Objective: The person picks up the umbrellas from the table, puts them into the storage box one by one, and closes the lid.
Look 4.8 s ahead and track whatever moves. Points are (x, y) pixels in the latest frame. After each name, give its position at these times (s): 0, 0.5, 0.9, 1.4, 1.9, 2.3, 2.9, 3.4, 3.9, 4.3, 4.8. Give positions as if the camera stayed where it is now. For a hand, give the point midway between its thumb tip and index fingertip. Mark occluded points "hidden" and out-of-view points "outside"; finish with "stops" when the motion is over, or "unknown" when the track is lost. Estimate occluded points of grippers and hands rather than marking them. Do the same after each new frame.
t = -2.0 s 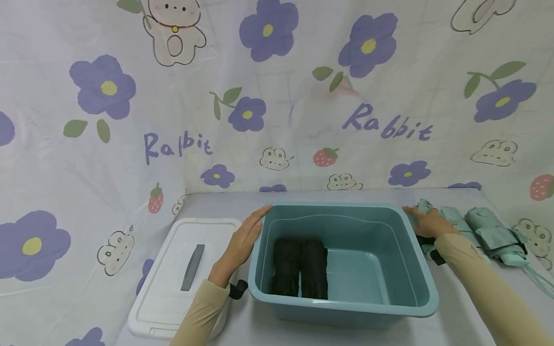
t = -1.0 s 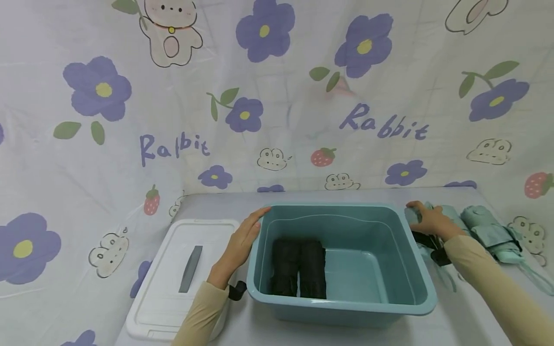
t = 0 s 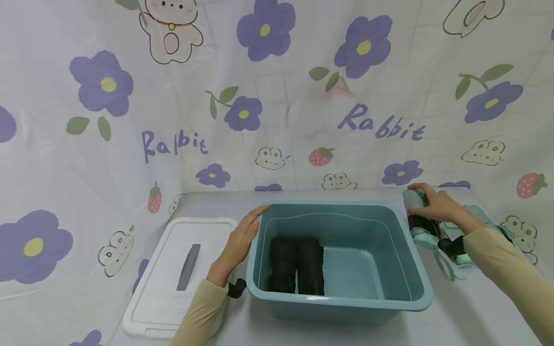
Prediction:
light blue folded umbrella with black band: (421, 218) (422, 213) (419, 212) (419, 207) (413, 196) (395, 200) (377, 213) (367, 220) (360, 229) (355, 240) (350, 248)
right hand: (399, 196) (403, 191) (400, 188) (400, 181) (401, 170) (386, 172) (368, 184) (359, 192) (352, 200) (345, 208) (339, 216)

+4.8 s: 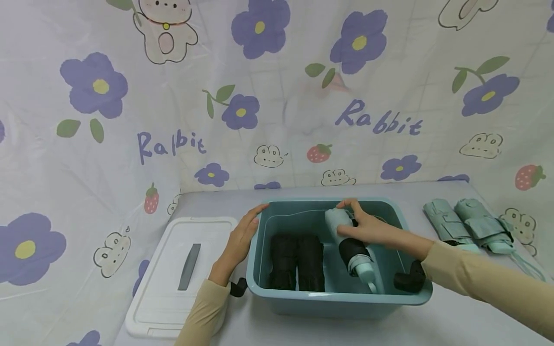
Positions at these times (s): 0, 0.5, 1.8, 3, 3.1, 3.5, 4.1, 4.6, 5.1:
light blue folded umbrella with black band: (349, 244) (341, 251) (332, 265) stops
right hand: (337, 213) (330, 220) (327, 238) (324, 228) (325, 227) (336, 219) (350, 208) (361, 198) (378, 194)

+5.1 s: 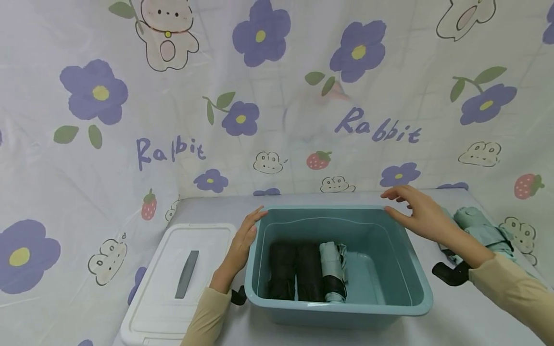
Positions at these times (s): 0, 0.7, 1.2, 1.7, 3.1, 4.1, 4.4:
right hand: (377, 201) (395, 206) (401, 209) (409, 215) (420, 223) stops

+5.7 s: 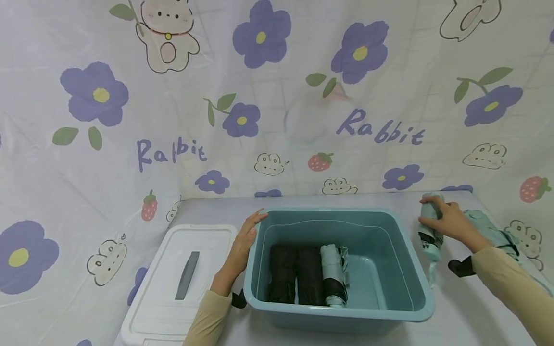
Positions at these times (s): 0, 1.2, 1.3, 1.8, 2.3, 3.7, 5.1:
light blue folded umbrella: (431, 228) (427, 230) (427, 230) (428, 227) (428, 224) (393, 244) (367, 266)
right hand: (411, 205) (406, 201) (406, 201) (405, 198) (405, 194) (372, 209) (348, 233)

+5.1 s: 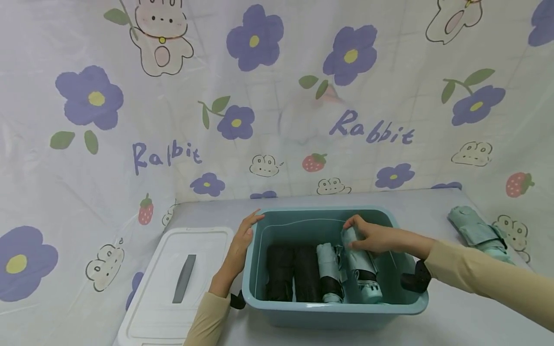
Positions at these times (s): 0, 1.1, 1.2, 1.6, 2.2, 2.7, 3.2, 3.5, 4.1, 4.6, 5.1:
light blue folded umbrella: (361, 262) (353, 275) (351, 275) stops
right hand: (343, 231) (342, 249) (341, 249) (339, 249) (337, 242) (345, 233) (360, 230) (368, 226) (384, 215) (404, 213) (431, 211)

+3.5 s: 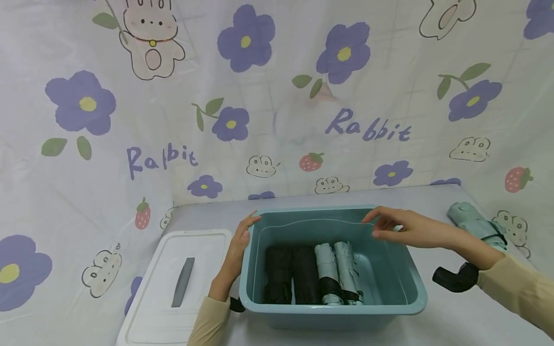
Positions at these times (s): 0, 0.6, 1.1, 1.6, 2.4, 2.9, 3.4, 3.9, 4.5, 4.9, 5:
right hand: (364, 225) (381, 214) (401, 211) (428, 209) (447, 216) (450, 221) (449, 223) (446, 224) (444, 223) (442, 221) (441, 219)

